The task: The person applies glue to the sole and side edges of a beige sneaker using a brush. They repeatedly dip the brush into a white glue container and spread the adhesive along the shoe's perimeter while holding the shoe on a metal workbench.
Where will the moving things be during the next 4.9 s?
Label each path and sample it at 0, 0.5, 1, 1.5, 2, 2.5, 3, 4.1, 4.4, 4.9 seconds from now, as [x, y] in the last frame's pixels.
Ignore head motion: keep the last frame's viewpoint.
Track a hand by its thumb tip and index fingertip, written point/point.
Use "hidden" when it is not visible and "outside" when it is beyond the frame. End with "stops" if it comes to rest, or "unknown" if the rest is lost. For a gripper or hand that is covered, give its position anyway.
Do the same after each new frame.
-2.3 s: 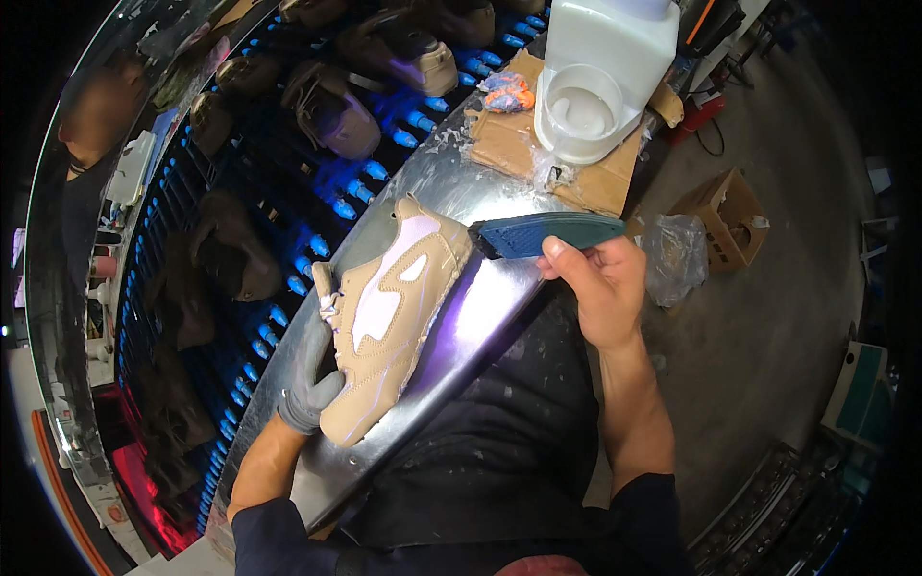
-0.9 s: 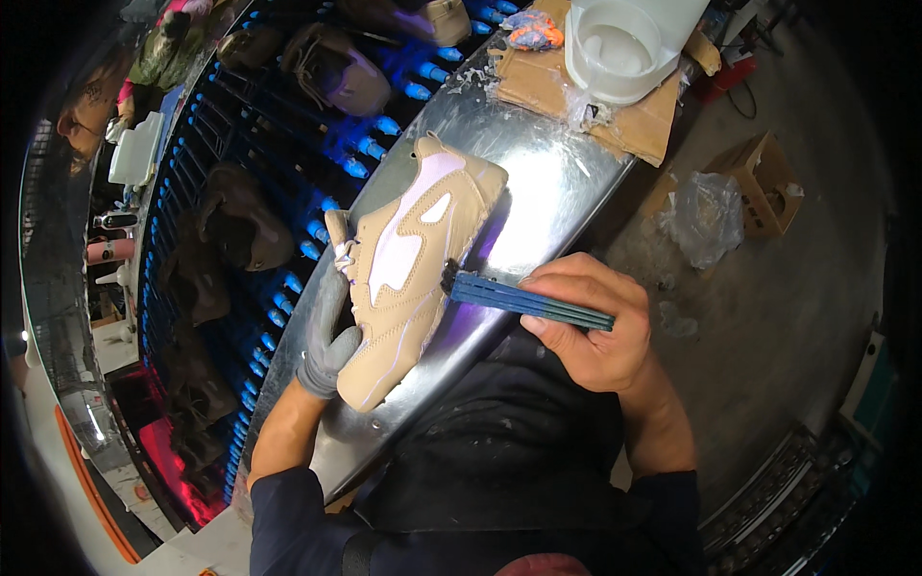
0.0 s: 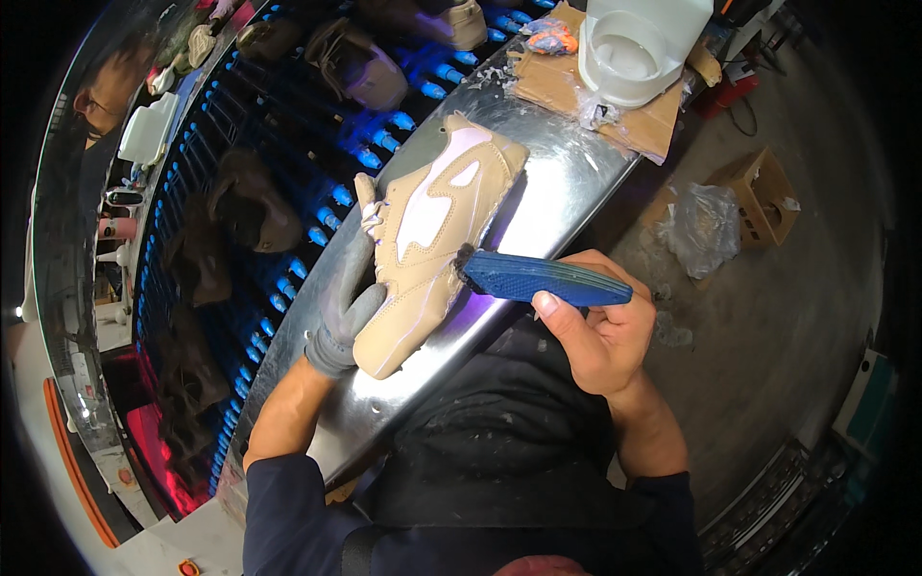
blue-green glue brush: [542, 278] [522, 325] [596, 250] [624, 294] [612, 315] [586, 417] [640, 423] [720, 144] [716, 107] [680, 62]
beige sneaker: [435, 242] [442, 241] [455, 248] [466, 246] [469, 243] [479, 232] [523, 210] [389, 100] [432, 176] [451, 201]
left hand: [388, 281]/[371, 223] [410, 290]/[396, 230] [466, 297]/[432, 248] [471, 311]/[460, 241] [458, 307]/[470, 232] [490, 306]/[497, 187] [539, 288]/[574, 179] [426, 199]/[411, 112] [377, 243]/[418, 118] [380, 239]/[412, 176]
right hand: [542, 298]/[541, 281] [524, 337]/[523, 312] [614, 267]/[594, 250] [627, 314]/[619, 295] [613, 343]/[614, 313] [591, 416]/[603, 406] [644, 413]/[664, 417] [733, 150]/[717, 148] [730, 114]/[717, 116] [681, 69]/[688, 74]

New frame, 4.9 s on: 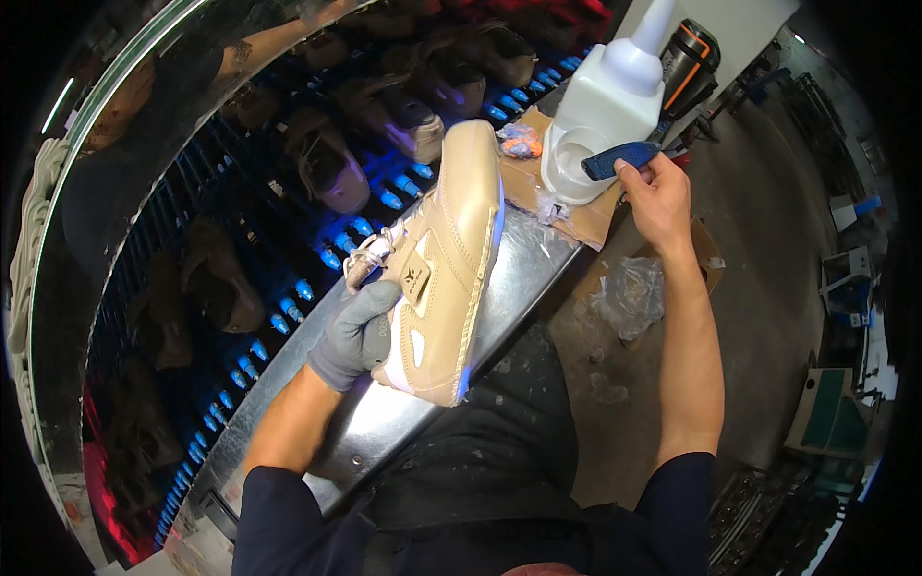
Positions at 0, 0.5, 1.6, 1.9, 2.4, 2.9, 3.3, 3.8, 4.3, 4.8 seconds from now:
blue-green glue brush: [619, 160] [618, 166] [596, 235] [597, 257] [581, 308] [562, 313] [566, 287] [536, 329] [544, 305] [558, 249]
beige sneaker: [444, 266] [432, 285] [441, 309] [442, 311] [446, 301] [451, 286] [456, 283] [454, 283] [457, 276] [454, 258]
left hand: [386, 292]/[410, 244] [394, 301]/[416, 261] [385, 326]/[411, 282] [380, 336]/[409, 279] [392, 323]/[416, 271] [401, 297]/[425, 255] [409, 298]/[434, 252] [410, 291]/[431, 248] [413, 285]/[431, 244] [409, 254]/[433, 227]
right hand: [620, 166]/[625, 168] [623, 161]/[621, 169] [609, 242]/[593, 238] [601, 272]/[597, 254] [575, 321]/[582, 292] [561, 322]/[568, 297] [566, 299]/[571, 277] [558, 338]/[545, 309] [567, 313]/[555, 280] [563, 266]/[554, 252]

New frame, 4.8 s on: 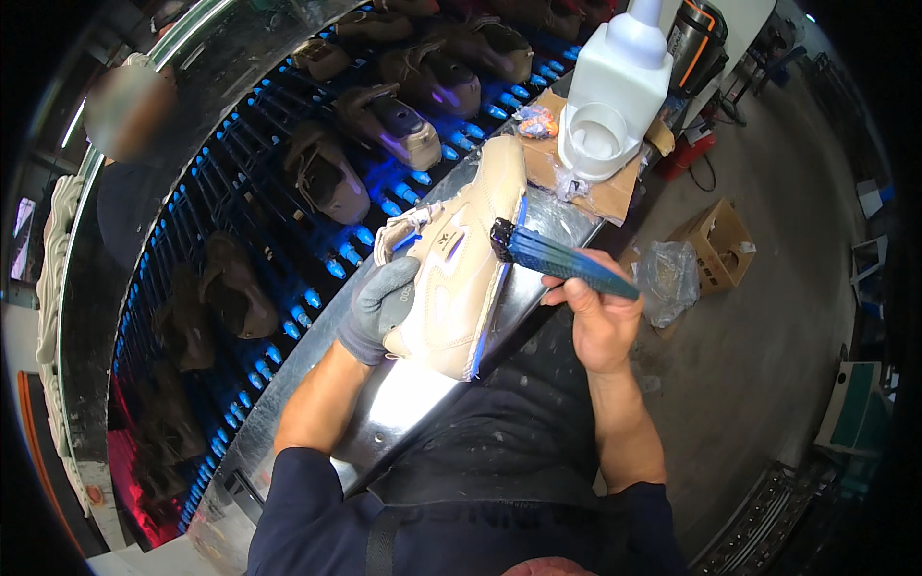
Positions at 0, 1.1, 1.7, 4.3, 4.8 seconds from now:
blue-green glue brush: [565, 262] [574, 297] [546, 343] [576, 267] [598, 236]
beige sneaker: [458, 262] [454, 251] [456, 245] [456, 165] [425, 211]
left hand: [409, 262]/[438, 228] [396, 262]/[419, 204] [400, 253]/[419, 197] [458, 213]/[432, 135] [444, 256]/[416, 195]
right hand: [568, 282]/[560, 264] [572, 311]/[576, 283] [547, 345]/[551, 320] [609, 279]/[598, 264] [588, 276]/[591, 244]

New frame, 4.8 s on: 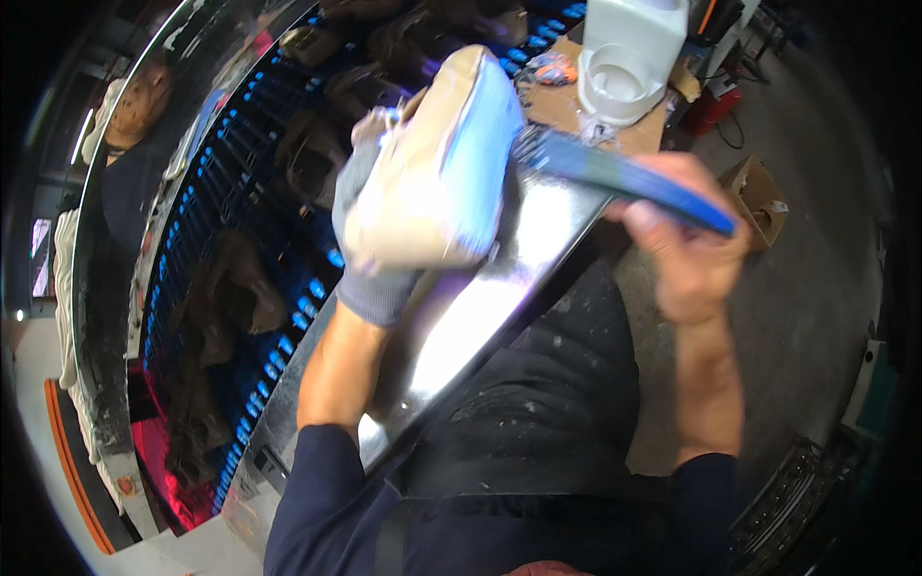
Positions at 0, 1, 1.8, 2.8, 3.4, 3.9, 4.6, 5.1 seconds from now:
blue-green glue brush: [622, 176] [549, 274] [527, 199] [519, 207] [538, 200] [607, 188] [637, 162] [632, 81]
beige sneaker: [432, 166] [428, 236] [218, 258] hidden hidden hidden hidden hidden
beige sneaker: [359, 125] [359, 125] [359, 125] [359, 125] [359, 215] [364, 289] [387, 257] [426, 305]
left hand: [458, 212]/[420, 150] [445, 213]/[442, 181] [219, 281]/[208, 254] [304, 165]/[310, 154] [341, 248]/[310, 195] [470, 366]/[444, 248] [448, 341]/[318, 182] [435, 387]/[406, 307]
right hand: [613, 223]/[615, 185] [560, 287]/[565, 256] [532, 206]/[526, 209] [526, 217]/[518, 224] [547, 211]/[536, 223] [622, 200]/[611, 194] [661, 171]/[648, 166] [631, 89]/[643, 83]

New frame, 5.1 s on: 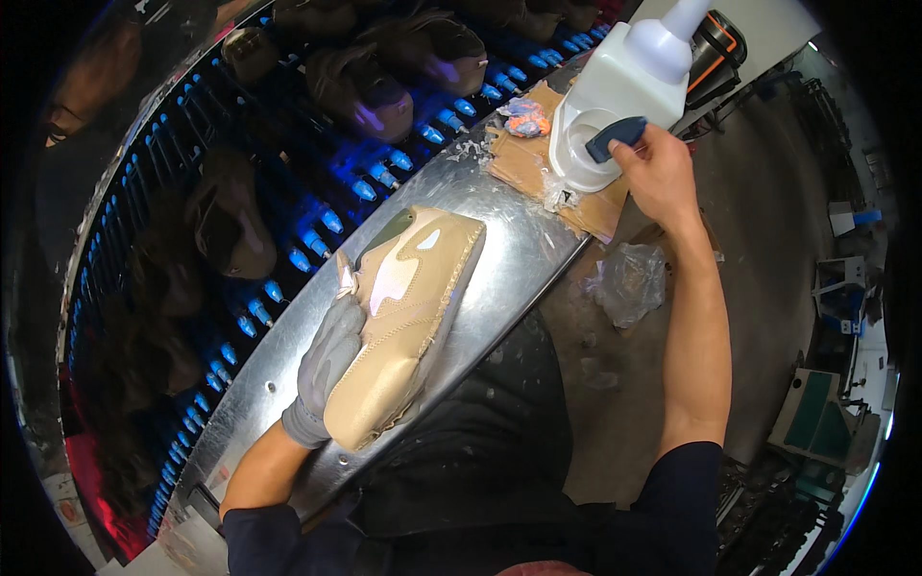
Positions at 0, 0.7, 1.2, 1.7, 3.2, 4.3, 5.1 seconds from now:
blue-green glue brush: [615, 138] [649, 162] [543, 269] [553, 260] [511, 354] [546, 324] [588, 324]
beige sneaker: [403, 320] [410, 307] [388, 304] [389, 315] [402, 287] [419, 292] [458, 293]
left hand: [411, 402]/[392, 317] [382, 357]/[369, 328] [348, 340]/[339, 280] [350, 369]/[346, 292] [363, 333]/[355, 266] [410, 343]/[398, 306] [445, 361]/[475, 301]
right hand: [614, 145]/[623, 142] [661, 173]/[650, 175] [546, 285]/[538, 276] [555, 272]/[552, 260] [518, 367]/[517, 347] [547, 344]/[549, 322] [596, 341]/[589, 326]

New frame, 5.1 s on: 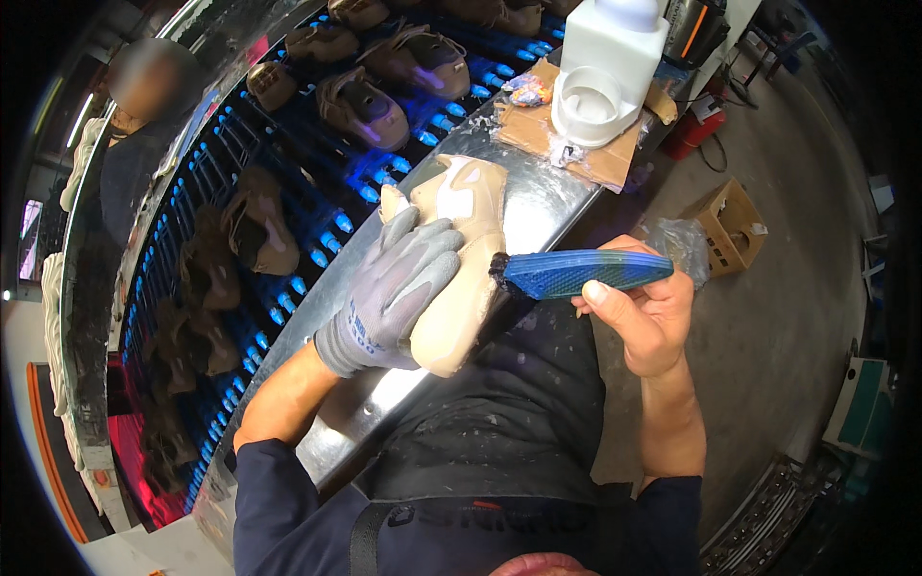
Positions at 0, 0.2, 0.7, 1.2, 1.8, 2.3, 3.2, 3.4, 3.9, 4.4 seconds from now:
blue-green glue brush: [581, 272] [579, 289] [575, 353] [606, 366] [612, 342] [659, 186] [618, 101] [603, 108] [647, 119] [585, 204]
beige sneaker: [458, 259] [458, 260] [462, 247] [492, 229] [517, 194] [468, 127] [417, 230] [416, 243] [431, 258] [435, 269]
left hand: [448, 326]/[460, 256] [446, 326]/[463, 255] [460, 318]/[476, 225] [495, 292]/[515, 198] [522, 256]/[561, 183] [453, 191]/[463, 103] [367, 257]/[407, 209] [375, 260]/[406, 213] [384, 272]/[409, 229] [377, 295]/[416, 240]
right hand: [590, 290]/[583, 275] [588, 308]/[581, 290] [572, 366]/[584, 336] [603, 371]/[618, 350] [638, 350]/[641, 334] [663, 209]/[662, 191] [616, 109]/[623, 105] [606, 112]/[613, 109] [657, 126]/[646, 130] [600, 219]/[585, 207]

